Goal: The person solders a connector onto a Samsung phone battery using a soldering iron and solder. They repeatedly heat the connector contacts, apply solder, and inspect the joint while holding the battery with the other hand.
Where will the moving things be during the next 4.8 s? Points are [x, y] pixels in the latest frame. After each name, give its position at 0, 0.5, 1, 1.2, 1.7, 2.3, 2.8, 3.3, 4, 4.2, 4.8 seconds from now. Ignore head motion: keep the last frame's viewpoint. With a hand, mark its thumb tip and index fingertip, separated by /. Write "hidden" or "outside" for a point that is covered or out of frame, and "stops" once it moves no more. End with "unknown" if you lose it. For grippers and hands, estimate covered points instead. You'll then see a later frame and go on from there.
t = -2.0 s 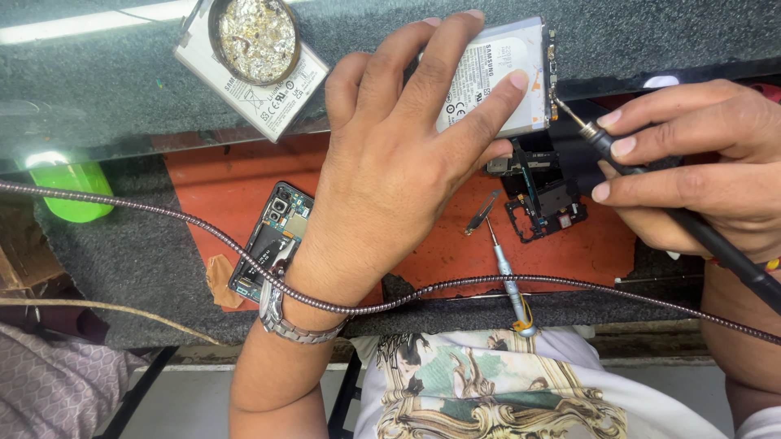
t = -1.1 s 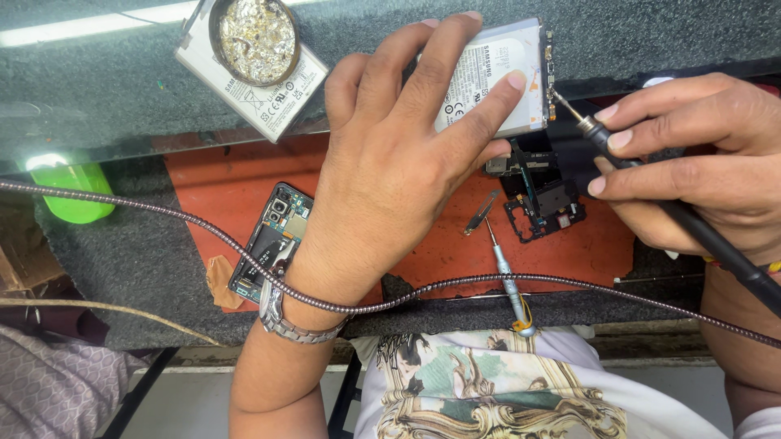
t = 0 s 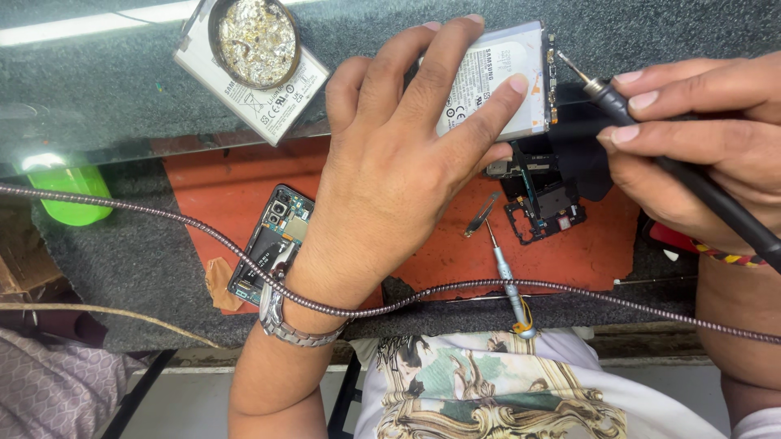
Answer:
black-handled soldering iron: [677, 168] [675, 170] [676, 148] [677, 146] [680, 144] [681, 147] [683, 147] [684, 141] [683, 138] [692, 141] [689, 163]
left hand: [492, 162]/[522, 83] [492, 160]/[522, 85] [492, 158]/[520, 83] [490, 158]/[517, 87] [489, 156]/[520, 83] [494, 154]/[516, 83] [495, 155]/[521, 78] [477, 133]/[506, 80] [482, 130]/[504, 80] stops
right hand: [600, 145]/[626, 133] [599, 149]/[617, 147] [607, 135]/[632, 140] [609, 133]/[634, 138] [606, 131]/[634, 135] [608, 137]/[635, 138] [607, 136]/[634, 137] [614, 130]/[642, 134] [608, 122]/[634, 125] [618, 131]/[648, 134] [620, 156]/[650, 165]

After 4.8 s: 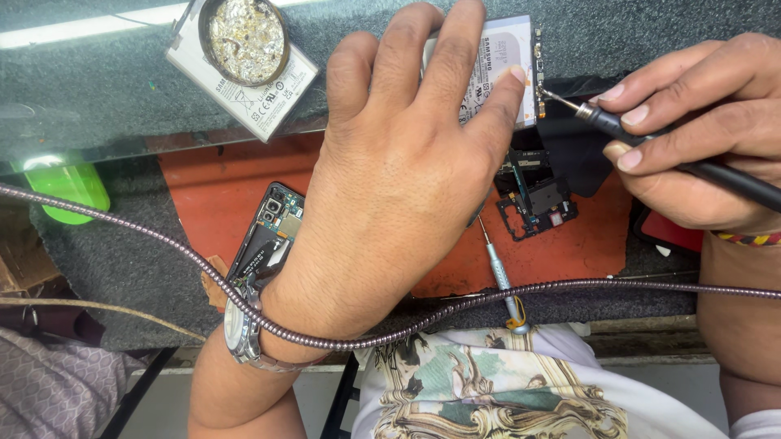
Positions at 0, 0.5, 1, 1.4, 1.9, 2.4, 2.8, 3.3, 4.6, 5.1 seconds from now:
black-handled soldering iron: [677, 156] [676, 156] [676, 155] [675, 154] [675, 153] [675, 154] [678, 156] [677, 158] [711, 139] [711, 132]
right hand: [610, 150]/[639, 158] [611, 149]/[640, 157] [608, 148]/[636, 152] [607, 143]/[630, 148] [607, 143]/[631, 148] [607, 147]/[636, 152] [611, 149]/[640, 154] [610, 151]/[640, 156] [642, 138]/[690, 137] [653, 135]/[696, 133]

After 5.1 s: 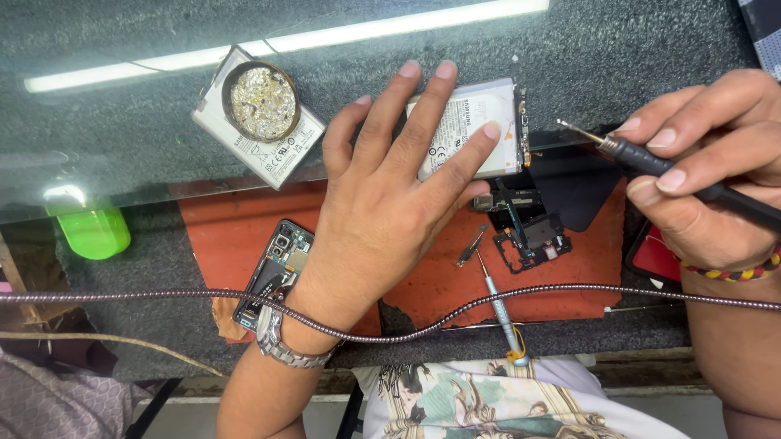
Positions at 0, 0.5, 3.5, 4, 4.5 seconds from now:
black-handled soldering iron: [683, 179] [698, 171] hidden hidden hidden
left hand: [483, 189]/[494, 128] [446, 246]/[440, 186] unknown
right hand: [632, 181]/[670, 180] [648, 171]/[688, 157] [613, 295]/[645, 279] [601, 300]/[630, 284] [600, 298]/[624, 290]

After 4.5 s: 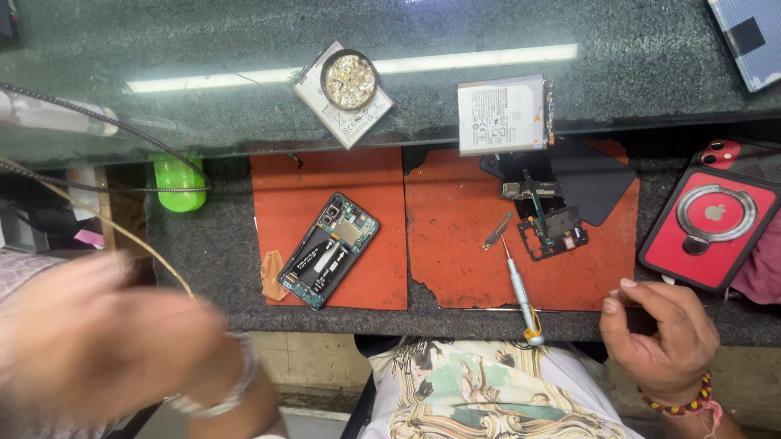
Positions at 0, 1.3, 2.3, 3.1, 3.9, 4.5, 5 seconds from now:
silver Samsung battery with orange flex connector: [504, 116] [541, 281] [522, 236] [529, 280] [461, 354] [469, 356] [472, 359]
left hand: [122, 273]/[71, 267] [533, 310]/[520, 259] [511, 253]/[512, 210] [486, 265]/[521, 273] [486, 367]/[514, 376] [492, 371]/[526, 374] [497, 372]/[532, 375]
right hand: [611, 295]/[634, 284] [661, 307]/[674, 272] [585, 243]/[576, 235] [713, 215]/[645, 214] [754, 277]/[700, 226] [748, 264]/[697, 230] [743, 269]/[692, 233]

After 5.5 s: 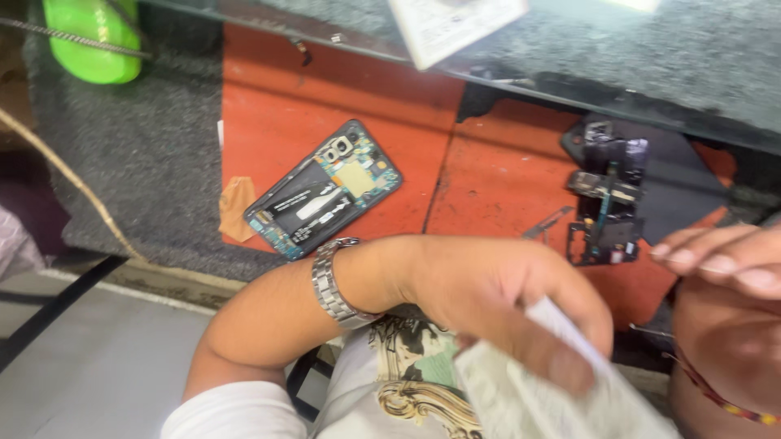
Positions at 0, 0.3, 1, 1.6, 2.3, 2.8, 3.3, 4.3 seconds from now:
silver Samsung battery with orange flex connector: [543, 388] [604, 308] [603, 276] [600, 275] [605, 253] [601, 258] [594, 261] [603, 263]
left hand: [562, 376]/[559, 385] [588, 251]/[603, 306] [586, 252]/[604, 235] [586, 257]/[595, 244] [582, 229]/[597, 226] [586, 236]/[601, 224] [584, 238]/[598, 232] [591, 252]/[601, 230]
right hand: outside/[733, 292] [663, 328]/[710, 264] [626, 288]/[669, 218] [618, 289]/[658, 218] [618, 270]/[627, 252] [612, 268]/[621, 241] [598, 269]/[621, 249] [603, 269]/[625, 247]

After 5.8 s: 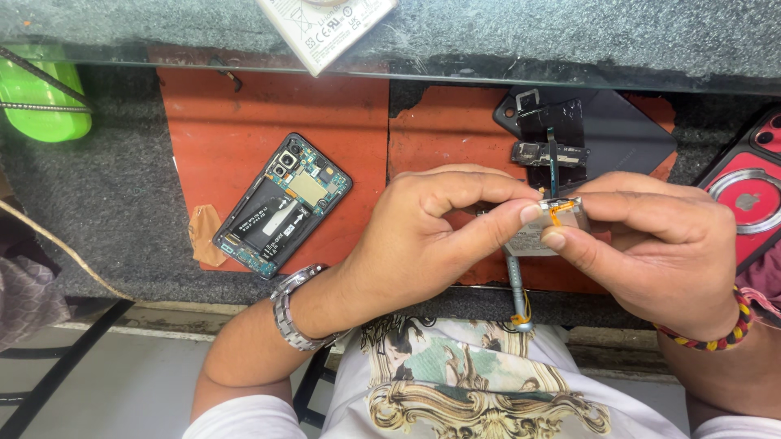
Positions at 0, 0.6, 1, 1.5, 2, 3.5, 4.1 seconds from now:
left hand: [524, 217]/[536, 199] [520, 216]/[533, 195] [520, 206]/[536, 197] [519, 214]/[534, 189] [511, 195]/[531, 188] [502, 197]/[509, 179] [512, 195]/[516, 174]

